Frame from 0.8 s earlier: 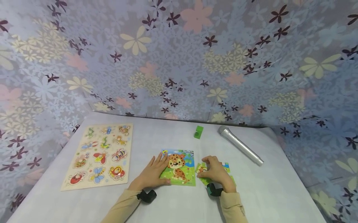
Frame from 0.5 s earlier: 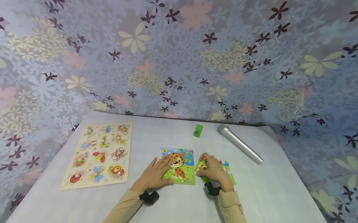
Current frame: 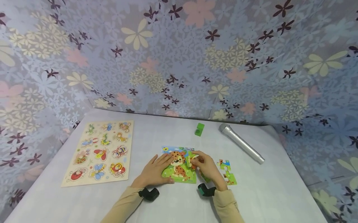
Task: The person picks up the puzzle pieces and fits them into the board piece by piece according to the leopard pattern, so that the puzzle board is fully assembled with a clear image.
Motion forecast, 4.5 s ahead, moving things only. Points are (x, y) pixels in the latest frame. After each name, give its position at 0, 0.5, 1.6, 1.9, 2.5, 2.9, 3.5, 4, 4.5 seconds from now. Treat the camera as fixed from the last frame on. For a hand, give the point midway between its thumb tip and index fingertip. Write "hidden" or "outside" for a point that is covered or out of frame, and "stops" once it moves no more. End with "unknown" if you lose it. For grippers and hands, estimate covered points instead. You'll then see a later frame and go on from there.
jigsaw piece with leopard body: (193, 162) (178, 172) stops
green grass jigsaw piece: (205, 177) (205, 177) (205, 177) (205, 177) (209, 174) (211, 164) (168, 168) stops
right hand: (195, 157) (179, 168) (185, 168) (205, 160) (211, 172) (213, 166) (175, 164) (174, 168) (175, 167)

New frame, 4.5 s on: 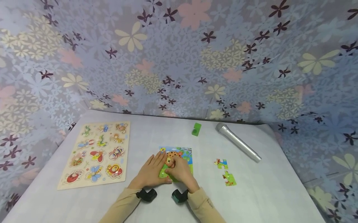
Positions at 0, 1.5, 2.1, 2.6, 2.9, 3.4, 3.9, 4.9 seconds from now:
blue and green jigsaw piece: (222, 164) (223, 164) (191, 161) (187, 162) (187, 160) (187, 158) (187, 160) (186, 161)
right hand: (172, 168) (229, 164) (200, 154) (191, 157) (190, 159) (190, 159) (194, 156) unknown

